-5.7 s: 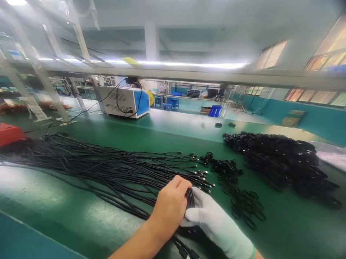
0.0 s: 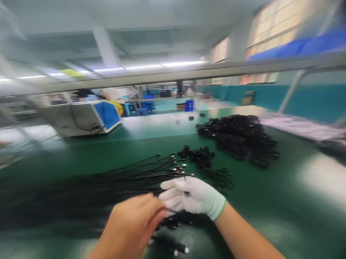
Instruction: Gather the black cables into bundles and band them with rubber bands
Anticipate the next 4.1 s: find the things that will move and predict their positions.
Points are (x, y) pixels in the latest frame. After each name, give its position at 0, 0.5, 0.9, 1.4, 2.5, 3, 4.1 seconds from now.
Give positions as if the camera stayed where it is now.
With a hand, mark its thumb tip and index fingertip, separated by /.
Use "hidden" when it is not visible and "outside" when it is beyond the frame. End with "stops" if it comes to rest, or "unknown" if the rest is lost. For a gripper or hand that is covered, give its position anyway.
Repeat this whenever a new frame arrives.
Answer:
black cable: (176, 209) (175, 216) (173, 209) (169, 224) (174, 203) (159, 249) (159, 228)
left hand: (162, 219)/(166, 220) (159, 189)/(160, 200) (162, 225)/(160, 230) (158, 201)/(162, 205) (147, 206)/(150, 211) (154, 229)/(154, 225) (156, 227)/(146, 228)
right hand: (174, 183)/(163, 187) (169, 203)/(150, 206) (166, 198)/(157, 197) (166, 228)/(163, 221) (169, 185)/(165, 186) (155, 241)/(150, 247) (151, 218)/(146, 216)

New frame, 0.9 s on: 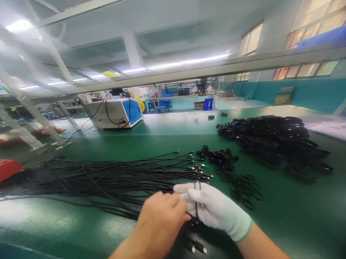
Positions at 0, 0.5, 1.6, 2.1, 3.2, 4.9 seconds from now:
black cable: (196, 204) (193, 216) (197, 198) (183, 236) (182, 217) (182, 221)
left hand: (184, 216)/(183, 220) (181, 192)/(185, 197) (169, 195)/(171, 200) (177, 217)/(177, 214) (179, 216)/(170, 214) (174, 223)/(177, 215)
right hand: (191, 191)/(181, 189) (194, 219)/(188, 212) (195, 180)/(190, 179) (182, 228)/(175, 231) (176, 206)/(170, 204) (183, 242)/outside

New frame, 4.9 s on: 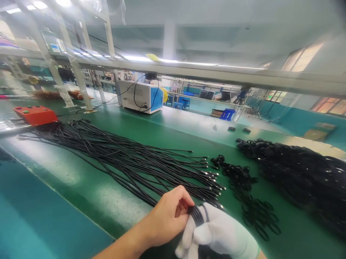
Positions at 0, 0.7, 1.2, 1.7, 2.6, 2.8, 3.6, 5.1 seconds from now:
black cable: (197, 217) (199, 232) (208, 251) (198, 230) (201, 210) (200, 210) (195, 213) (228, 184)
left hand: (186, 216)/(192, 210) (190, 226)/(200, 225) (199, 247)/(218, 235) (190, 214)/(208, 219) (192, 199)/(195, 197) (190, 198)/(194, 197) (184, 201)/(190, 201) (209, 174)/(204, 178)
right hand: (199, 238)/(187, 250) outside unknown

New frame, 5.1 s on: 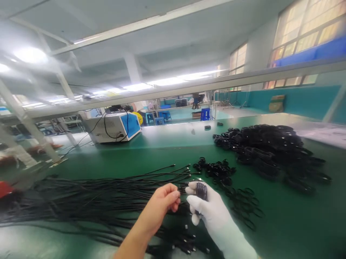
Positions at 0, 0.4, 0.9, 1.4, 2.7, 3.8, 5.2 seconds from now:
black cable: (201, 194) (193, 214) (191, 215) (181, 221) (189, 221) (177, 214) (181, 208)
left hand: (182, 190)/(179, 197) (164, 214)/(165, 223) outside/(175, 240) (175, 250)/(181, 208) (175, 210)/(176, 201) (178, 213)/(175, 218) (159, 198)/(164, 193)
right hand: (188, 197)/(191, 186) (195, 231)/(181, 216) (187, 217)/(180, 210) (175, 247)/(171, 220) (189, 241)/(175, 209) (175, 226)/(170, 211) (178, 219)/(176, 202)

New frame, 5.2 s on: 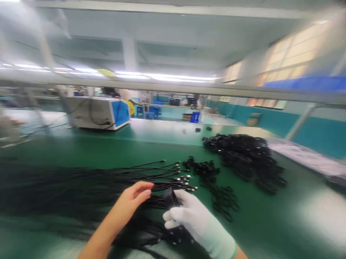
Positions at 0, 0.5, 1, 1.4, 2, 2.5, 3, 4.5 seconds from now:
black cable: (172, 201) (262, 170) hidden hidden hidden hidden hidden hidden
black cable: hidden hidden hidden hidden hidden (121, 184) (96, 143) (161, 220)
right hand: (170, 210)/(166, 195) (260, 165)/(264, 163) (259, 153)/(258, 149) (168, 200)/(171, 186) (173, 198)/(174, 186) (180, 189)/(181, 180) (179, 190)/(179, 181) (167, 232)/(155, 258)

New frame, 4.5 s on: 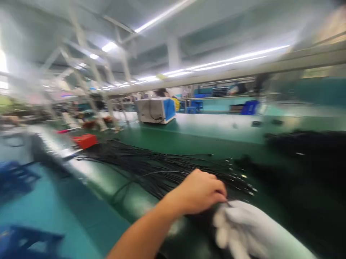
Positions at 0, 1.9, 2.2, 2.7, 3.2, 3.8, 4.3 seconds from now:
black cable: (216, 201) (252, 204) (239, 209) (237, 223) (244, 207) (233, 222) (230, 210)
right hand: (224, 214)/(212, 229) (251, 186)/(234, 177) (243, 182)/(228, 174) (240, 214)/(219, 212) (252, 190)/(235, 182) (242, 219)/(223, 210) (221, 199)/(212, 191)

